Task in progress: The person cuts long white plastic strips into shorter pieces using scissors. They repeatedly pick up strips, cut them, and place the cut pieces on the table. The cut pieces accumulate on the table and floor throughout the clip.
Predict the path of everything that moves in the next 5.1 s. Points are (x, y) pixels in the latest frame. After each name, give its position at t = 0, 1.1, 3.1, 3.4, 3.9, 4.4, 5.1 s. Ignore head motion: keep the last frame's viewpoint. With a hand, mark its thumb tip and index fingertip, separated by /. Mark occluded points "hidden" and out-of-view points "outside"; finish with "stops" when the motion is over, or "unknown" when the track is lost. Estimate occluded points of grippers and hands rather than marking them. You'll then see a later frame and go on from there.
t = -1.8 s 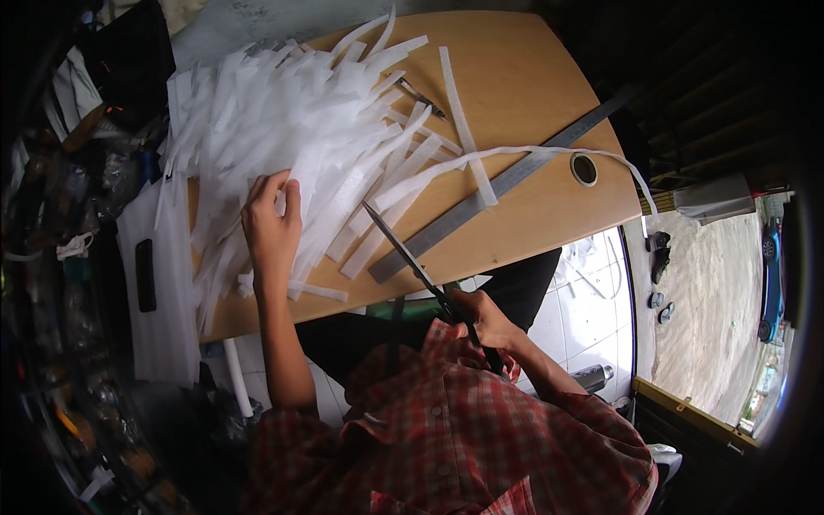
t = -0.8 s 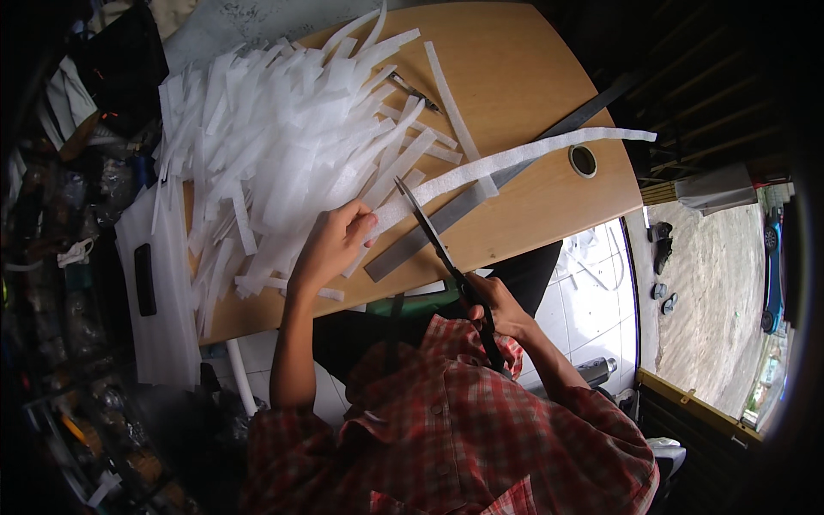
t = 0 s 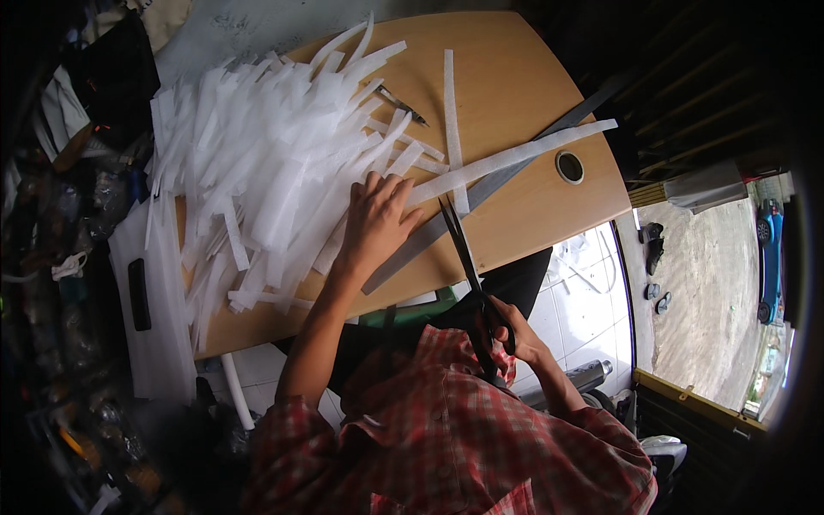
large black scissors: (475, 283) (426, 287) (478, 286) (462, 274) (440, 281) (493, 271) (456, 271)
long white plastic strip: (505, 160) (446, 170) (461, 172) (440, 189) (414, 197) (456, 169) (380, 229)
short white plastic strip: (453, 131) (453, 131) (453, 131) (486, 145) (479, 144) stops
left hand: (412, 207)/(408, 183) (283, 202)/(263, 172) (407, 217)/(404, 195) (370, 241)/(369, 218) (283, 220)/(263, 195) (433, 194)/(423, 177) (350, 211)/(341, 195)
right hand: (503, 338)/(481, 319) (454, 343)/(455, 320) (505, 338)/(490, 319) (490, 317)/(480, 310) (472, 337)/(473, 318) (524, 321)/(501, 310) (458, 307)/(475, 296)

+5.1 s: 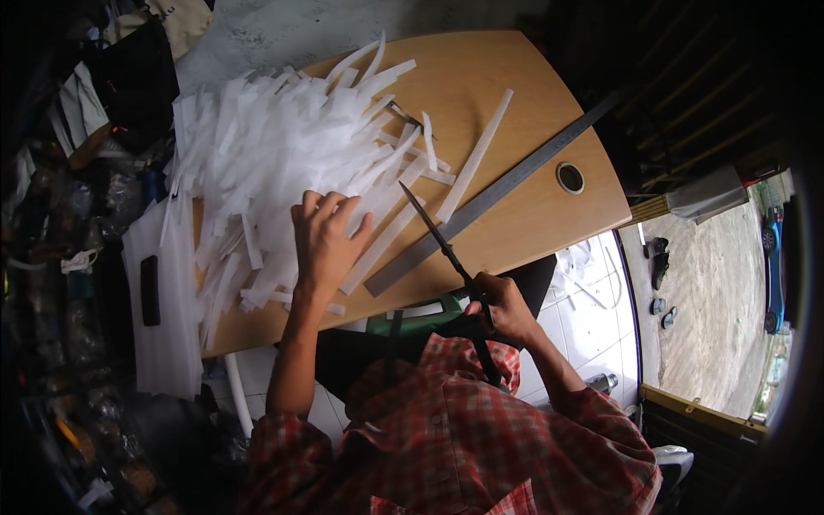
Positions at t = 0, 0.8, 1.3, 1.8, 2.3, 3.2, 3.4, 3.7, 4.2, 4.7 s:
large black scissors: (461, 270) (531, 172) (489, 125) (474, 132) stops
short white plastic strip: (476, 154) (453, 142) (408, 132) (411, 122) (413, 139) stops
left hand: (362, 215)/(354, 200) (460, 192)/(459, 169) (429, 195)/(418, 182) (451, 230)/(441, 196) (492, 297)/(476, 257) (486, 292)/(473, 249) (472, 287)/(463, 244) (469, 280)/(452, 241) (489, 282)/(452, 250) (591, 271)/(589, 261)
right hand: (463, 308)/(480, 300) (516, 184)/(528, 213) (475, 162)/(488, 164) (447, 187)/(452, 182) unknown

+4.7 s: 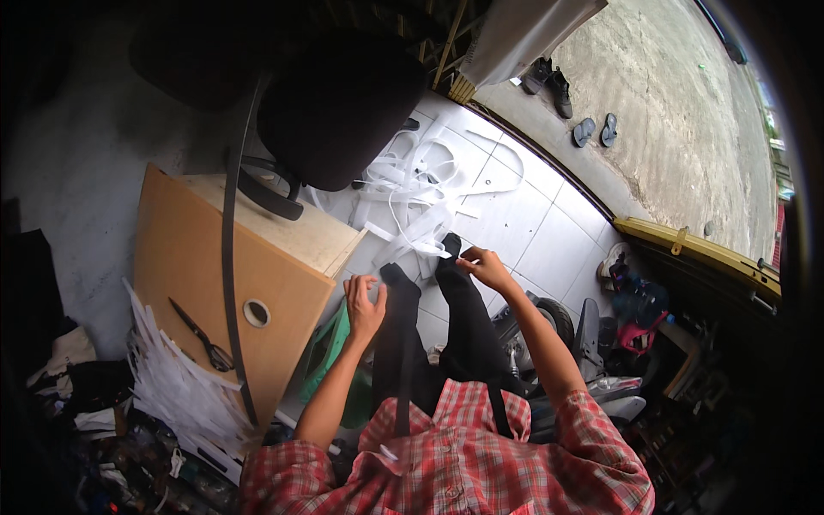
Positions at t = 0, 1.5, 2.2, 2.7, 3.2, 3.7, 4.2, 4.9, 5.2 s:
tangled bundle of long white strips: (415, 193) (443, 230) (438, 200) (440, 183) (463, 143) (374, 128) (117, 342) (152, 438) (157, 369)
left hand: (381, 288)/(372, 282) (417, 280)/(405, 253) (423, 226)/(408, 214) (448, 238)/(439, 229) (434, 170)/(434, 164) (365, 189)/(367, 159) (134, 364)/(133, 351) (152, 442)/(155, 441) (171, 400)/(172, 412)
right hand: (458, 263)/(463, 260) (432, 256)/(427, 229) (450, 181)/(458, 176) (445, 129)/(446, 131) (482, 154)/(491, 145) (380, 178)/(382, 166) (131, 390)/(116, 347) (150, 432)/(128, 409) (182, 368)/(153, 339)

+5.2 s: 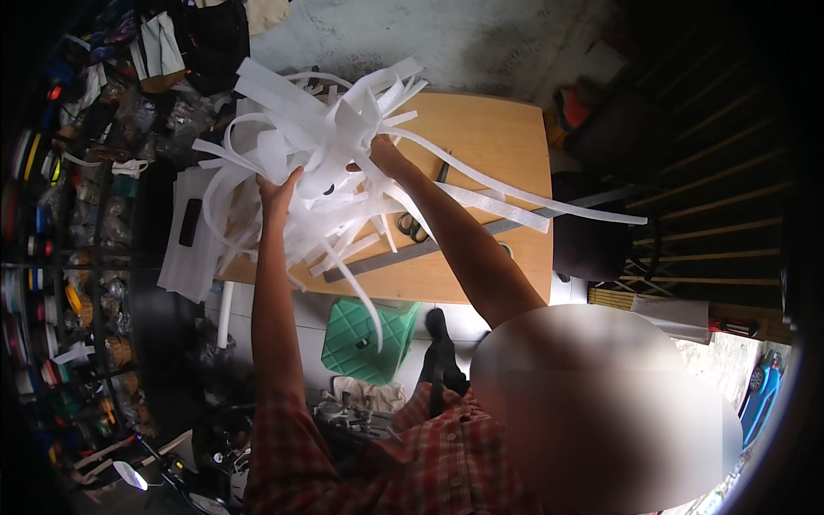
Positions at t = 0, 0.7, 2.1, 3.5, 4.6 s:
tangled bundle of long white strips: (315, 154) (307, 186) (336, 188) stops
wide white plastic strip: (543, 277) (543, 277) (543, 277) (543, 277) (548, 328)
left hand: (286, 183)/(249, 184) (272, 205)/(216, 180) (498, 259)/(506, 245) (516, 300)/(512, 303) (520, 340)/(519, 335)
right hand: (329, 185)/(339, 140) (480, 192)/(476, 185) (550, 328)/(545, 327) (536, 332)/(535, 330) (550, 334)/(548, 332)

